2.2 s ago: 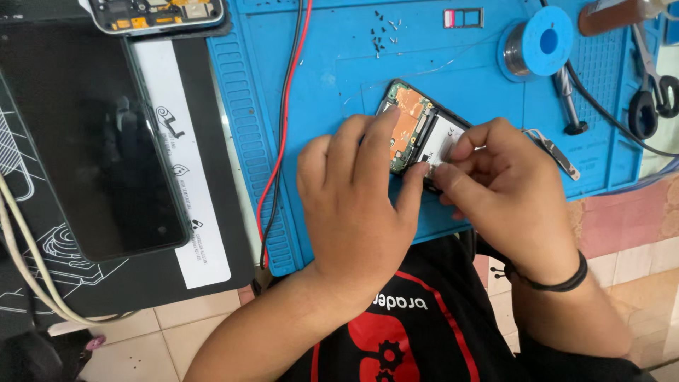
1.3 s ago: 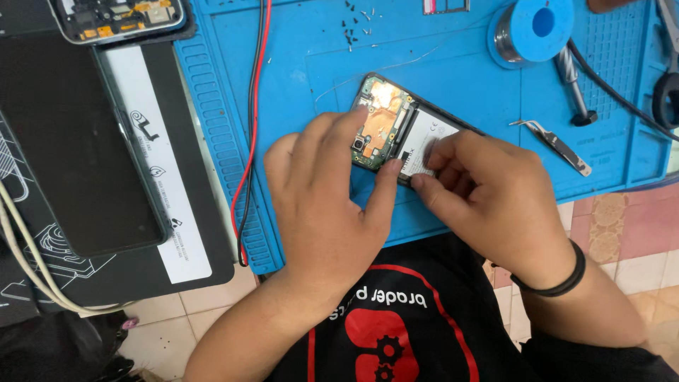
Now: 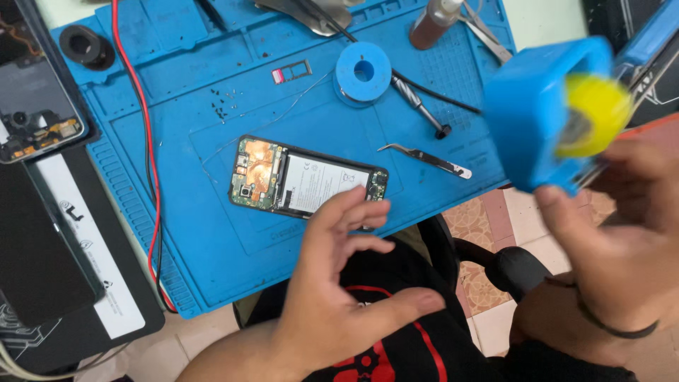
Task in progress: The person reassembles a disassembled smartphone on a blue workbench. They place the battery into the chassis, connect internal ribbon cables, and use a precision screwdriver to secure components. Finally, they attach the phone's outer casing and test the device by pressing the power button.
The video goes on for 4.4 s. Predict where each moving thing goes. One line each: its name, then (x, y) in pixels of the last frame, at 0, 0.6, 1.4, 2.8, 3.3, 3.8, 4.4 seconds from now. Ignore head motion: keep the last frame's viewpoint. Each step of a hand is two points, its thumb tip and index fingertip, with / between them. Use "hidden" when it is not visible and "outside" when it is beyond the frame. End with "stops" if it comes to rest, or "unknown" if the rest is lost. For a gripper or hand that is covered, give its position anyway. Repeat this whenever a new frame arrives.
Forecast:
blue tape dispenser with yellow tape: (552, 111) (287, 214) (274, 231) (537, 36) outside outside hidden
left hand: (430, 306)/(360, 188) (352, 242)/(245, 195) (334, 251)/(215, 222) (343, 267)/(288, 200) (262, 263)/(213, 218) (350, 274)/(325, 237) (363, 300)/(318, 260)
right hand: (540, 193)/(591, 162) (368, 243)/(355, 219) (365, 240)/(363, 242) (539, 110)/(633, 62) outside (374, 243)/(369, 233) (363, 271)/(355, 208)

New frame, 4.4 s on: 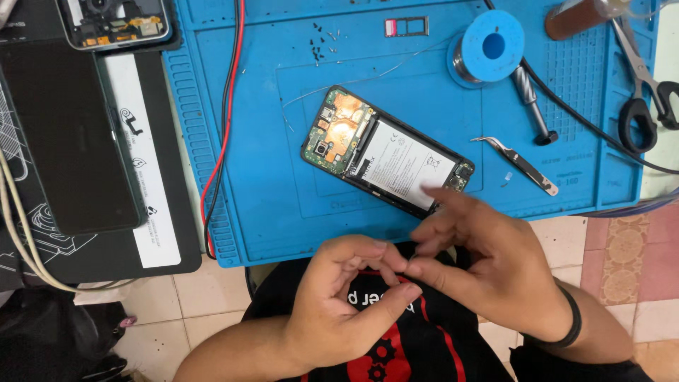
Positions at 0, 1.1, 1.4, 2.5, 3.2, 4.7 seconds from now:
opened smartphone with exposed battery: (387, 157) (361, 156) (360, 158) (381, 155) (387, 153) (391, 134)
left hand: (411, 298)/(378, 243) (357, 207)/(292, 114) (358, 198)/(297, 111) (355, 192)/(304, 109) (342, 203)/(296, 117) (387, 237)/(306, 108)
right hand: (419, 267)/(429, 196) (393, 198)/(372, 139) (393, 201)/(372, 140) (389, 213)/(380, 200) (370, 191)/(379, 191) (410, 212)/(413, 119)

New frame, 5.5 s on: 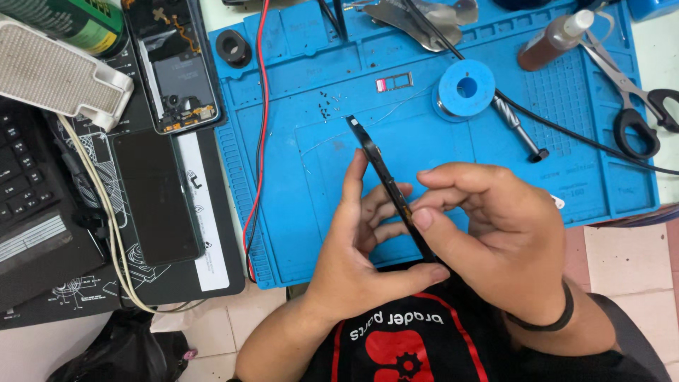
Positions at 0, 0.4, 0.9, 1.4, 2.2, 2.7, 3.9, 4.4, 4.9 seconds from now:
opened smartphone with exposed battery: (395, 193) (398, 194) (395, 198) (395, 196) (400, 203) (396, 207) (421, 180) (439, 165) (445, 179)
left hand: (435, 279)/(361, 151) (440, 272)/(358, 160) (435, 283)/(360, 157) (436, 275)/(358, 163) (436, 291)/(368, 160) (430, 293)/(358, 169) (449, 259)/(376, 146) (458, 247)/(387, 129) (454, 275)/(404, 156)
right hand: (420, 215)/(429, 174) (427, 214)/(438, 184) (421, 226)/(433, 189) (424, 222)/(434, 194) (426, 239)/(438, 197) (426, 249)/(435, 205) (465, 206)/(468, 166) (485, 188)/(486, 167) (480, 192)/(478, 165)

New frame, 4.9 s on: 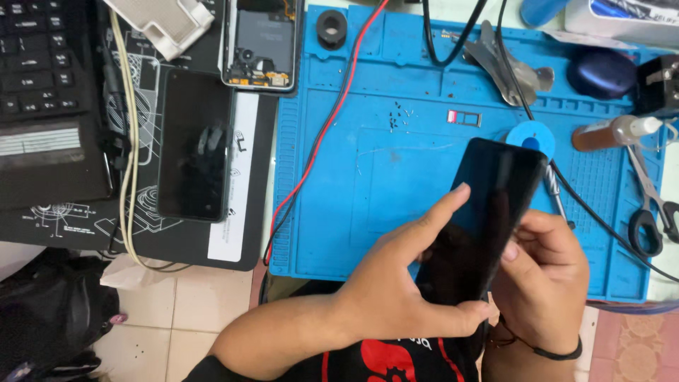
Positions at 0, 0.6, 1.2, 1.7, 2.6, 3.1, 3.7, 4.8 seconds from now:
opened smartphone with exposed battery: (483, 223) (464, 243) (462, 239) (480, 239) (458, 233) (451, 232) (461, 194) (444, 160)
silver-edged phone casing frame: (261, 40) (261, 40) (264, 10) (266, 26) (276, 31) (250, 39) (248, 94) (323, 232)
left hand: (479, 316)/(459, 190) (416, 276)/(415, 213) (288, 65)/outside (252, 47)/(208, 10) outside outside/(239, 12) (218, 185)/(224, 150) (346, 373)/(310, 185)
right hand: (506, 244)/(508, 218) (478, 247)/(458, 206) (467, 240)/(457, 203) (484, 242)/(478, 205) (462, 238)/(460, 208) (453, 239)/(452, 210) (489, 194)/(459, 163) (476, 150)/(451, 133)

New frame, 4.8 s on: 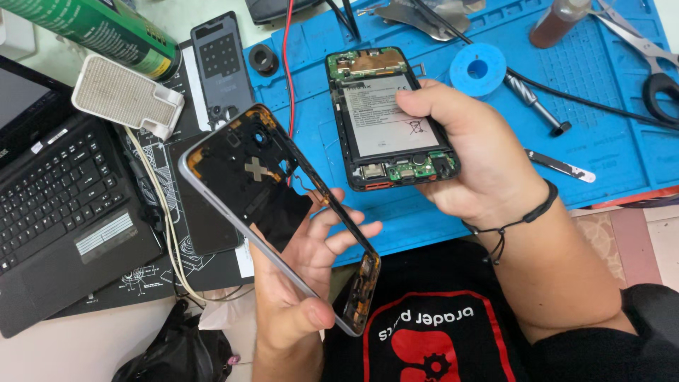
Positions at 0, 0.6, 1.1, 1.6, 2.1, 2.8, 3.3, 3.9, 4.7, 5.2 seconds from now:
opened smartphone with exposed battery: (388, 117) (391, 143) (387, 168) (379, 175) (372, 174) (374, 174) (379, 176) (380, 177) (379, 177) (373, 177)
silver-edged phone casing frame: (278, 212) (276, 213) (284, 192) (315, 193) (319, 195) (320, 197) (322, 197) stops
left hand: (324, 319)/(278, 184) (275, 291)/(259, 174) (293, 250)/(265, 178) (325, 247)/(304, 177) (328, 241)/(308, 174) (334, 239)/(307, 180) (337, 237)/(307, 177) (337, 239)/(307, 177) (339, 238)/(312, 178) (351, 245)/(318, 175)
right hand: (409, 96)/(386, 91) (408, 125)/(388, 113) (402, 180)/(390, 138) (412, 195)/(415, 146) (440, 240)/(419, 160) (447, 240)/(417, 159) (443, 238)/(411, 150) (439, 236)/(409, 149) (441, 240)/(415, 146) (444, 244)/(418, 141)

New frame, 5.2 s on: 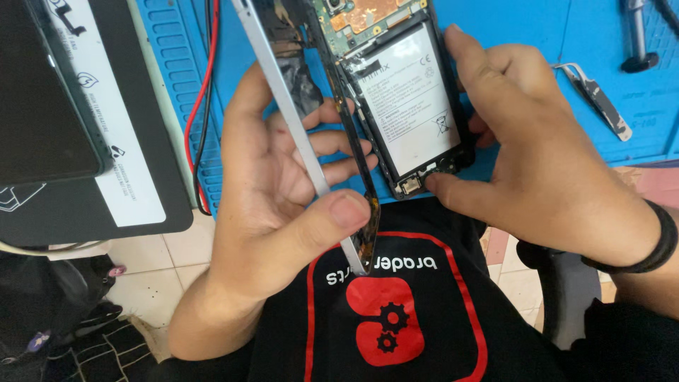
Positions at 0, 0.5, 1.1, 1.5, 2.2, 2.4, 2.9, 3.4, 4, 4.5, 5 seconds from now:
opened smartphone with exposed battery: (395, 85) (392, 80) (390, 80) (391, 81) (390, 81) (392, 81) (391, 81) (392, 81) (392, 81) (390, 75) (420, 111)
silver-edged phone casing frame: (308, 111) (307, 104) (298, 101) (296, 102) (292, 100) (295, 98) (292, 100) (290, 98) (211, 57) (256, 47) (256, 47)
left hand: (357, 207)/(282, 58) (360, 209)/(280, 44) (354, 210)/(281, 45) (355, 207)/(278, 45) (352, 202)/(278, 49) (346, 197)/(275, 51) (343, 194)/(265, 65) (337, 197)/(269, 57) (180, 89)/outside (313, 159)/(249, 22) (388, 185)/(469, 53)
right hand: (437, 188)/(455, 32) (438, 187)/(453, 31) (438, 190)/(451, 31) (439, 188)/(452, 32) (446, 196)/(456, 44) (443, 198)/(460, 50) (433, 190)/(454, 53) (455, 191)/(469, 83) (477, 174)/(490, 132) (373, 211)/(464, 96) (409, 205)/(500, 63)

